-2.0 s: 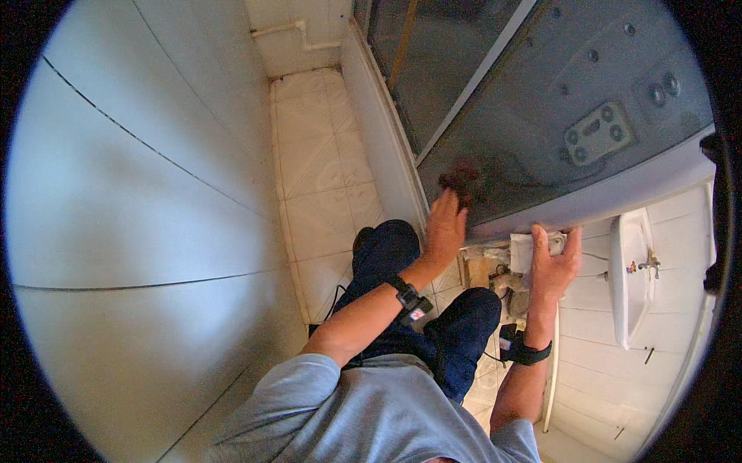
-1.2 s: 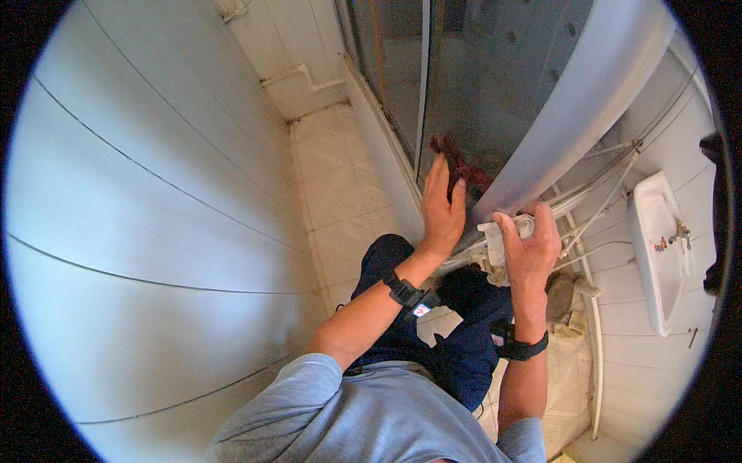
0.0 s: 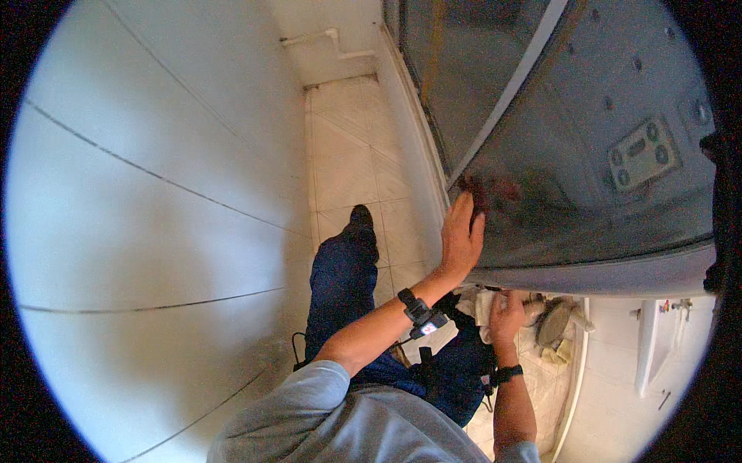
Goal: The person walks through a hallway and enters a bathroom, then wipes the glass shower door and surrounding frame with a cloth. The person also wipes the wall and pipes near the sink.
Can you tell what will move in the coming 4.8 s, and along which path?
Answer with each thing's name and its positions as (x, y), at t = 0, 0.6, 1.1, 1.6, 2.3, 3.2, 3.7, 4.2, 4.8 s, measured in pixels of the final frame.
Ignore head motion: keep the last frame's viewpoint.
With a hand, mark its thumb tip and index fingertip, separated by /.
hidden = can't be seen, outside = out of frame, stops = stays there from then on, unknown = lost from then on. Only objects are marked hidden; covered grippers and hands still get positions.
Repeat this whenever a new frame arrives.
dark red cloth: (472, 193) (456, 199) (479, 160) (475, 186) (467, 207) (447, 246) (425, 178) (440, 231) (439, 232)
left hand: (477, 217)/(467, 197) (461, 210)/(454, 201) (484, 186)/(469, 160) (486, 200)/(474, 176) (475, 218)/(464, 197) (449, 254)/(443, 242) (427, 189)/(424, 174) (439, 241)/(437, 223) (437, 246)/(436, 227)

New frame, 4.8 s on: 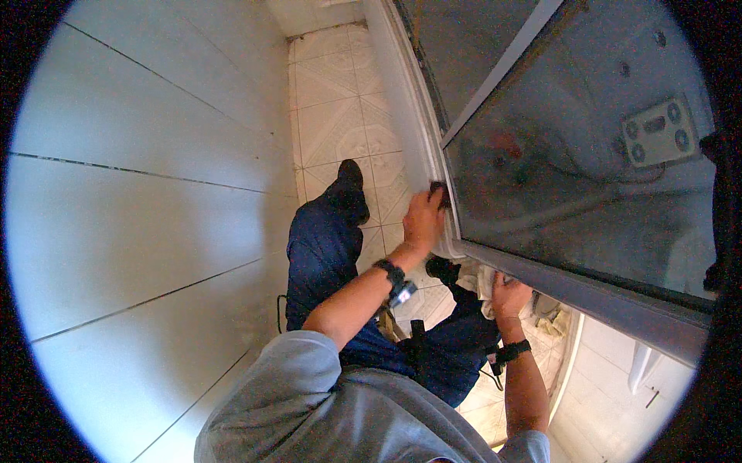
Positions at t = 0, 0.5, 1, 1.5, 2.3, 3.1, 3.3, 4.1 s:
dark red cloth: (441, 193) (431, 148) (424, 158) (424, 161) (432, 206) (437, 219) (445, 252) (449, 231)
left hand: (438, 208)/(438, 188) (432, 157)/(427, 142) (424, 162)/(421, 157) (424, 167)/(418, 160) (432, 215)/(424, 200) (436, 228)/(430, 214) (443, 259)/(438, 247) (447, 241)/(443, 226)
right hand: (495, 272)/(510, 267) (496, 271)/(511, 268) (495, 271)/(507, 269) (497, 271)/(511, 266) (497, 270)/(512, 266) (501, 268)/(510, 271) (500, 266)/(510, 271) (510, 263)/(514, 267)

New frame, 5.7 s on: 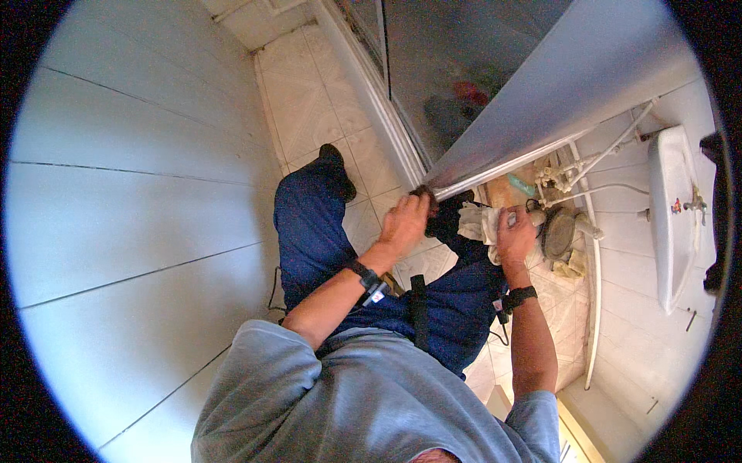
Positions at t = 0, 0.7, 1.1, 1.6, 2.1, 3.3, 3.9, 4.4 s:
dark red cloth: (424, 198) (457, 193) (467, 190) (456, 190) (420, 201) (424, 206) (416, 196) (400, 156)
left hand: (417, 217)/(423, 195) (454, 208)/(452, 187) (463, 202)/(459, 184) (454, 206)/(452, 190) (418, 216)/(418, 190) (411, 221)/(423, 200) (416, 210)/(412, 193) (399, 161)/(398, 147)

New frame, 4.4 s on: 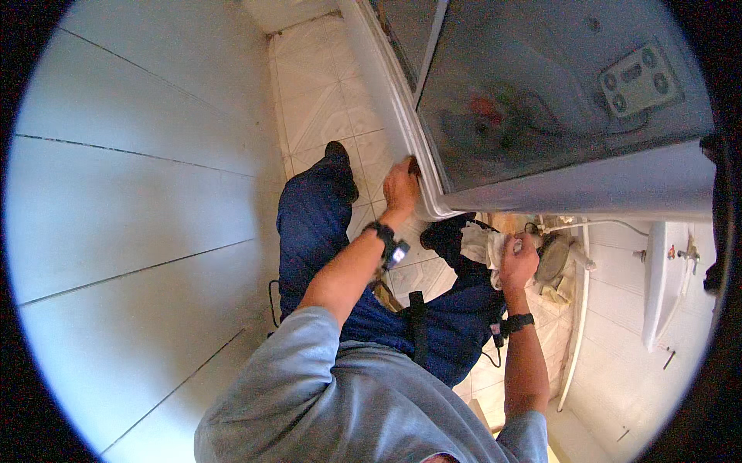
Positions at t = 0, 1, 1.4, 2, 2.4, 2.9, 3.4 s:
dark red cloth: (413, 168) (420, 149) (399, 96) (416, 132) (391, 69) (394, 80) (411, 115)
crumpled white cloth: (485, 247) (484, 248) (490, 252) (489, 251) (491, 263) (490, 259) (490, 253)
left hand: (411, 173)/(412, 158) (417, 157)/(415, 141) (394, 100)/(391, 89) (412, 141)/(409, 127) (387, 75)/(385, 66) (389, 89)/(389, 77) (407, 122)/(405, 111)

